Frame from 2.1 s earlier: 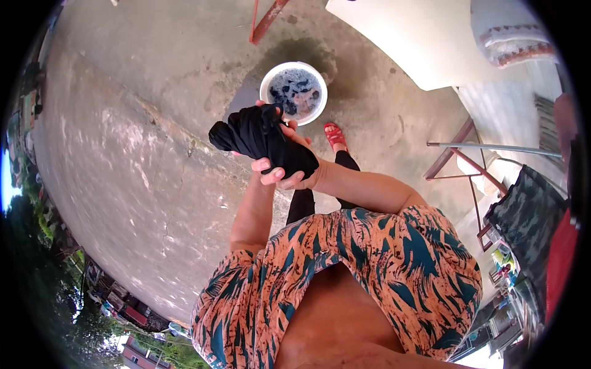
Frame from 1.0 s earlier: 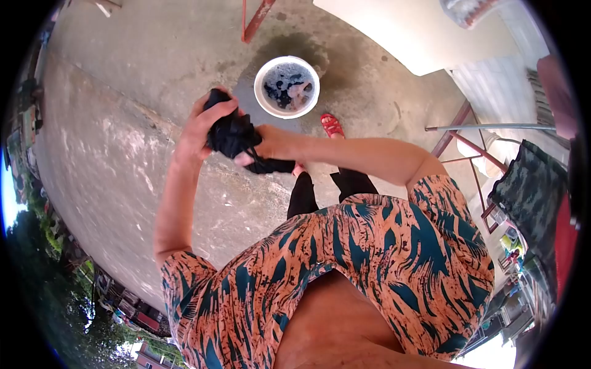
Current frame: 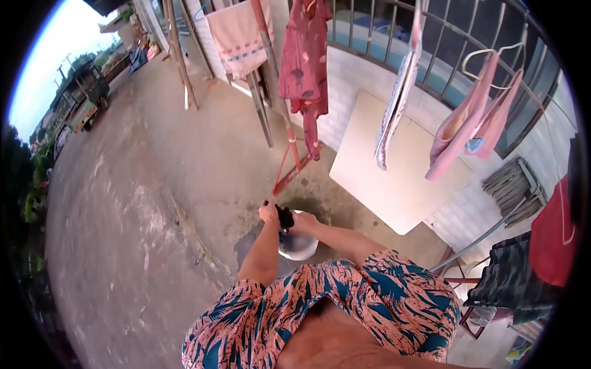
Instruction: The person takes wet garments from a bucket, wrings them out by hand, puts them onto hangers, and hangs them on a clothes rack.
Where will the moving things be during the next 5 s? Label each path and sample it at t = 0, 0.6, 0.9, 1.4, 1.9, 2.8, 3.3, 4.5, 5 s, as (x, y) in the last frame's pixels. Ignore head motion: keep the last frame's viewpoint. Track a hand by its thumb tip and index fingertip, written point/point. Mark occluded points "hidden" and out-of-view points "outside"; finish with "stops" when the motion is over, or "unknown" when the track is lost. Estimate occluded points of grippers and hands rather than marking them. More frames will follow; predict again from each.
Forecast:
black trousers: (284, 217) (316, 221) (352, 209) (391, 212) (403, 208) (416, 224) (446, 228) (423, 250) (427, 274)
pale pink-white plastic hanger: (549, 138) (549, 138) (549, 138) (549, 138) (549, 138) (549, 138) (549, 138) (495, 69) (484, 50)
left hand: (271, 198)/(272, 200) (306, 199)/(318, 202) (322, 183)/(332, 180) (376, 202)/(381, 187) (437, 154)/(442, 150) (422, 172)/(420, 155) (405, 225)/(407, 202) (496, 72)/(484, 61) (494, 37)/(493, 33)
right hand: (287, 232)/(292, 216) (325, 227)/(329, 202) (390, 210)/(378, 202) (427, 201)/(432, 185) (409, 226)/(415, 213) (476, 164)/(466, 165) (513, 173)/(511, 166) (493, 202)/(488, 179) (449, 227)/(448, 222)

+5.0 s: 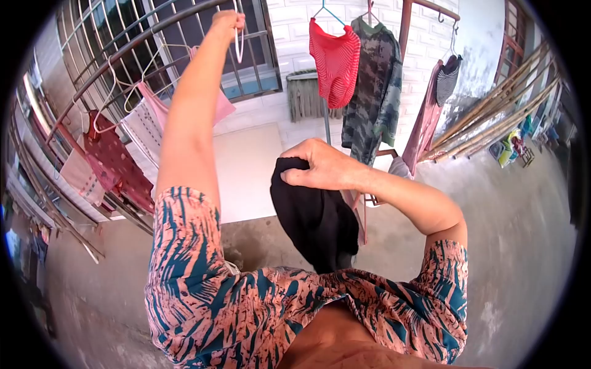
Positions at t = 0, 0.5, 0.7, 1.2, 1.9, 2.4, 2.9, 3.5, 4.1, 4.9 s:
black trousers: (316, 220) (324, 197) (314, 199) (300, 190) (269, 190) (251, 173) (262, 178) (274, 161) (276, 166) (234, 147)
pale pink-white plastic hanger: (239, 32) (249, 124) (239, 164) (246, 172) (216, 169) (202, 129) (232, 106) (257, 86) (256, 81) (224, 42)
left hand: (241, 14)/(240, 12) (224, 103)/(232, 101) (194, 102)/(205, 93) (242, 170)/(251, 168) (223, 159)/(230, 157) (210, 123)/(217, 121) (183, 133)/(212, 144) (191, 173)/(183, 169) (201, 141)/(203, 141) (171, 83)/(175, 89)
right hand: (288, 176)/(290, 174) (299, 172)/(302, 158) (307, 174)/(309, 158) (318, 122)/(324, 109) (301, 122)/(303, 118) (301, 110)/(299, 108) (318, 85)/(318, 72) (335, 79)/(335, 73) (334, 78)/(337, 71) (334, 97)/(332, 87)

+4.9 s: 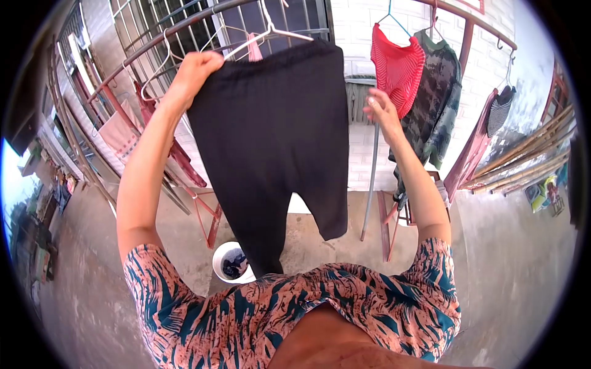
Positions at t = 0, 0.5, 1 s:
black trousers: (272, 134) (290, 70) (317, 83)
pale pink-white plastic hanger: (271, 32) outside hidden
left hand: (222, 61)/(225, 68) (274, 8)/(273, 11) (279, 225)/(283, 213)
right hand: (370, 99)/(370, 91) (355, 132)/(350, 131) (325, 243)/(324, 247)

